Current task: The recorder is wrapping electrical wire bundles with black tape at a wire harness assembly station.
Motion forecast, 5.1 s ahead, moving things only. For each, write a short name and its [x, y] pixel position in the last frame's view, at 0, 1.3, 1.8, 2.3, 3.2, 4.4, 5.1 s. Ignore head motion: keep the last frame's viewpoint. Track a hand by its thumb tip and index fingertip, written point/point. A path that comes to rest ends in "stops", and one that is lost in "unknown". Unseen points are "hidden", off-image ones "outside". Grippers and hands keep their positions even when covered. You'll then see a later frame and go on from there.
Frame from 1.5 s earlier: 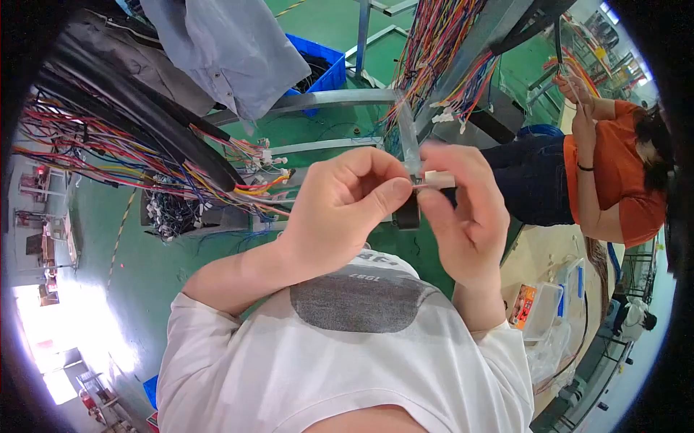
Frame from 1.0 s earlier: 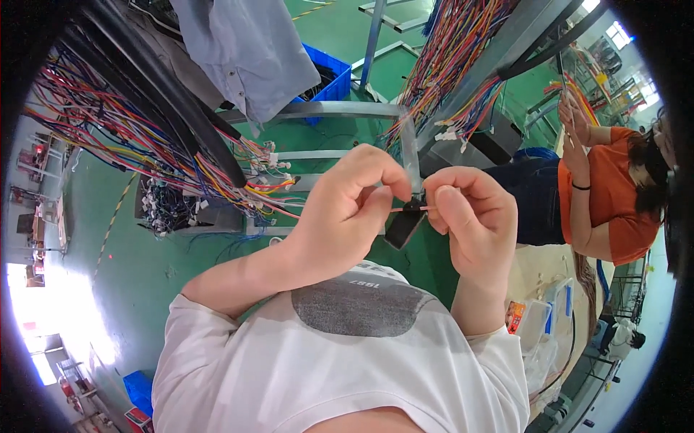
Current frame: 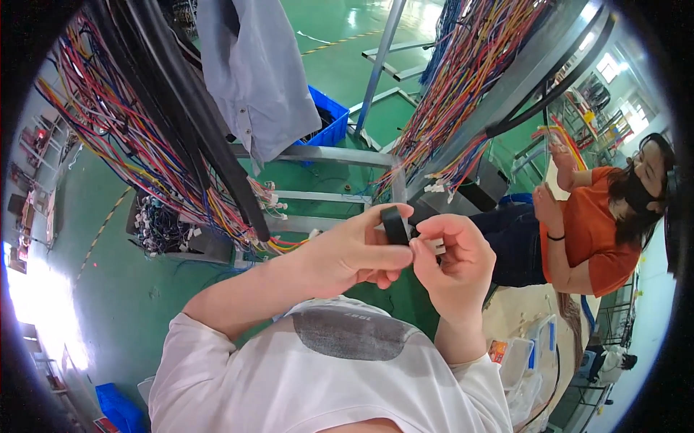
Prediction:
black tape roll: [395, 226] [384, 216] [347, 320] [346, 298] [344, 265] [405, 283] hidden
black-sleeved wire harness with pink leads: [418, 239] [413, 248] [430, 277] [425, 265] [422, 279] [430, 247] [435, 237]
left hand: [412, 252]/[411, 216] [409, 252]/[414, 218] [311, 302]/[406, 264] [409, 280]/[405, 266] [354, 319]/[391, 227] [412, 279]/[412, 242] [414, 262]/[409, 247]
right hand: [417, 244]/[424, 228] [410, 249]/[412, 232] [436, 278]/[450, 258] [419, 266]/[440, 234] [450, 270]/[435, 243] [468, 230]/[456, 194] [414, 263]/[411, 254]

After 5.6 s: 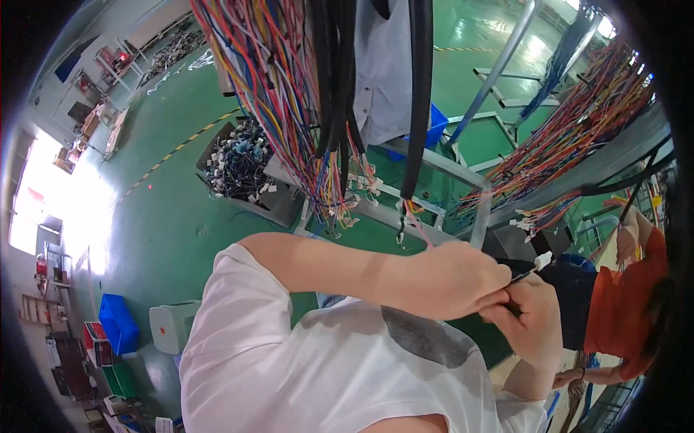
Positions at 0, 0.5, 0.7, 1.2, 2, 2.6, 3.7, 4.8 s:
black tape roll: hidden hidden hidden [510, 247] [471, 259] [347, 98] [382, 169] [489, 307]
black-sleeved wire harness with pink leads: [519, 277] [485, 301] [462, 196] [476, 262] [460, 221] [335, 139] [383, 149] hidden
black-sleeved wire harness with gray leads: hidden hidden hidden hidden hidden outside [229, 171] [450, 265]
left hand: [497, 302]/[482, 288] [484, 323]/[454, 317] [469, 293]/[435, 288] [490, 276]/[463, 282] [438, 234]/[440, 228] outside [250, 155]/[250, 152] [444, 274]/[447, 262]
right hand: [492, 309]/[500, 303] [478, 335]/[479, 336] [501, 324]/[495, 332] [514, 264]/[504, 262] [464, 251]/[466, 253] [321, 109]/[352, 91] [370, 170]/[380, 176] [499, 298]/[492, 297]

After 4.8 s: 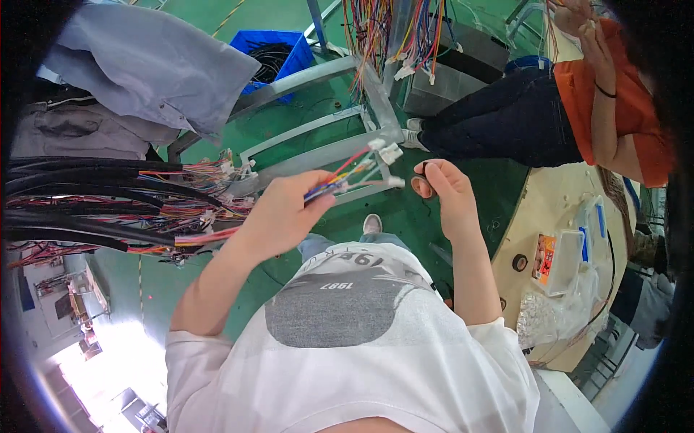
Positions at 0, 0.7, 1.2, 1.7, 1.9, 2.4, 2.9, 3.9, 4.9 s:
black tape roll: [423, 185] [397, 177] [440, 206] [388, 199] [434, 223] [409, 208] hidden hidden [425, 173]
black-sleeved wire harness with gray leads: [331, 184] [345, 201] [388, 230] [320, 222] [378, 217] [383, 204] [370, 172] [393, 149] [442, 159]
left hand: [328, 200]/[329, 182] [358, 226]/[361, 189] [378, 244]/[378, 242] [320, 197]/[327, 235] [366, 218]/[363, 225] [375, 225]/[367, 219] [359, 164]/[355, 188] [360, 152]/[385, 115] [387, 178]/[439, 151]
right hand: [427, 168]/[419, 172] [370, 184]/[380, 175] [460, 201]/[424, 203] [356, 234]/[367, 214] [405, 252]/[414, 220] [389, 237]/[411, 221] [383, 197]/[389, 187] [449, 158]/[429, 149] [435, 190]/[511, 112]

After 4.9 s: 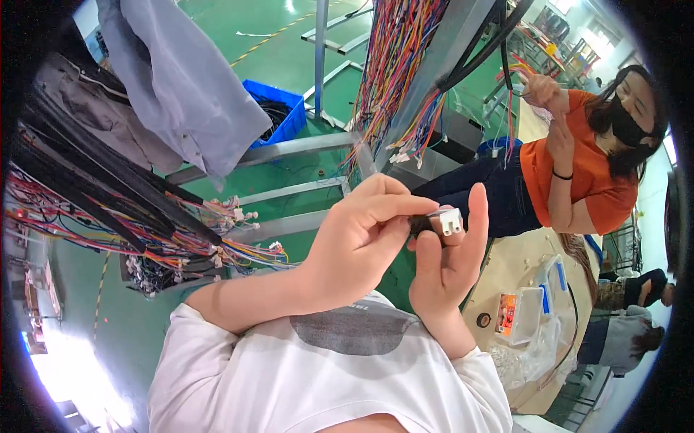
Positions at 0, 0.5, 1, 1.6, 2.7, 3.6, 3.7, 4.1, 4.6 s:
black tape roll: [421, 226] [404, 248] [386, 271] [385, 288] [351, 213] [342, 266] [357, 278] hidden hidden
black-sleeved wire harness with gray leads: [434, 216] [427, 239] [404, 254] [392, 270] [352, 240] [358, 230] [355, 239] [346, 234] [382, 218]
left hand: [399, 227]/[434, 211] [407, 247]/[427, 233] [381, 252]/[390, 237] [372, 275]/[383, 274] [349, 230]/[356, 218] [348, 231]/[355, 232] [350, 258]/[357, 251] [351, 254]/[345, 247] [367, 228]/[366, 219]
right hand: [426, 237]/[477, 188] [419, 251]/[457, 205] [432, 255]/[420, 224] [411, 265]/[406, 244] [367, 243]/[374, 241] [370, 247]/[370, 247] [368, 255]/[369, 254] [354, 242]/[360, 242] [400, 227]/[390, 215]

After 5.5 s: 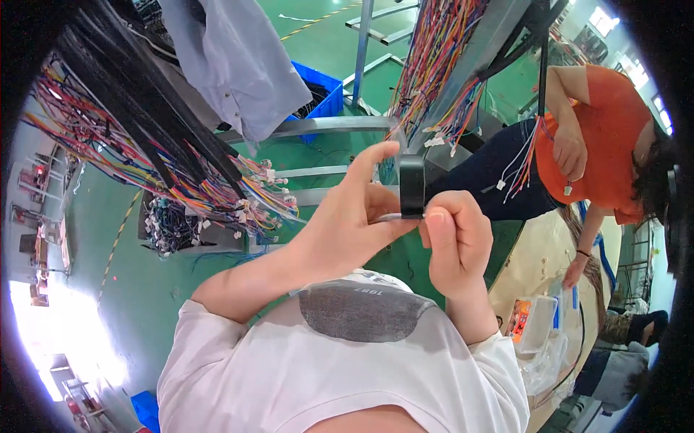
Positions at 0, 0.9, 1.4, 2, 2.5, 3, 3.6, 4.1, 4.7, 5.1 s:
black tape roll: [411, 186] [391, 269] [403, 241] [410, 242] [360, 214] [371, 195] [381, 175] [408, 190] [350, 211] [391, 182]
black-sleeved wire harness with gray leads: [412, 218] [404, 232] [407, 230] [395, 243] [422, 229] [417, 226] [416, 218] [414, 213] [431, 213] [418, 210]
left hand: [403, 226]/[396, 156] [402, 243]/[393, 229] [411, 252]/[410, 220] [413, 206]/[430, 249] [376, 246]/[395, 189] [412, 237]/[409, 221] [386, 170]/[407, 179] [412, 231]/[400, 169] [336, 212]/[384, 199] [406, 218]/[393, 152]
right hand: [427, 214]/[426, 216] [423, 219]/[426, 242] [406, 223]/[425, 241] [413, 217]/[424, 219] [447, 205]/[439, 222] [412, 218]/[426, 227] [433, 212]/[436, 224] [433, 197]/[432, 211] [462, 185]/[444, 208] [440, 193]/[432, 213]

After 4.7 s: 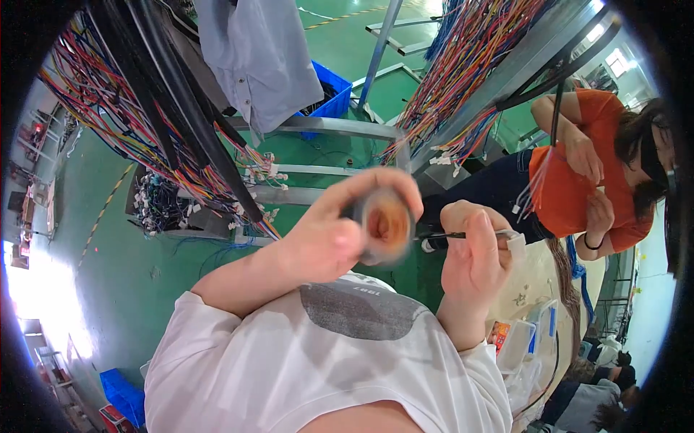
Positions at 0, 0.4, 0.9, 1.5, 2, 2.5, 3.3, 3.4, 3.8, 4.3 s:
black tape roll: [380, 225] [407, 197] [376, 247] [406, 258] [423, 264] [433, 242] [449, 207] [440, 204] [357, 210] [354, 229]
black-sleeved wire harness with gray leads: [445, 235] [431, 230] [440, 226] [411, 189] [422, 228] [429, 260] [418, 211] [410, 198] [357, 206] [319, 197]
left hand: [374, 226]/[409, 217] [416, 235]/[415, 169] [376, 200]/[408, 204] [397, 208]/[392, 209] [401, 243]/[391, 235] [419, 291]/[381, 291] [402, 232]/[383, 228] [387, 213]/[372, 208] [435, 139]/[405, 165] [428, 107]/[404, 118]
right hand: [478, 214]/[457, 232] [457, 217]/[446, 235] [472, 204]/[459, 231] [383, 232]/[408, 198] [408, 265]/[412, 262] [418, 305]/[428, 295] [459, 187]/[436, 196] [460, 180]/[433, 188] [342, 226]/[352, 204] [343, 238]/[346, 226]

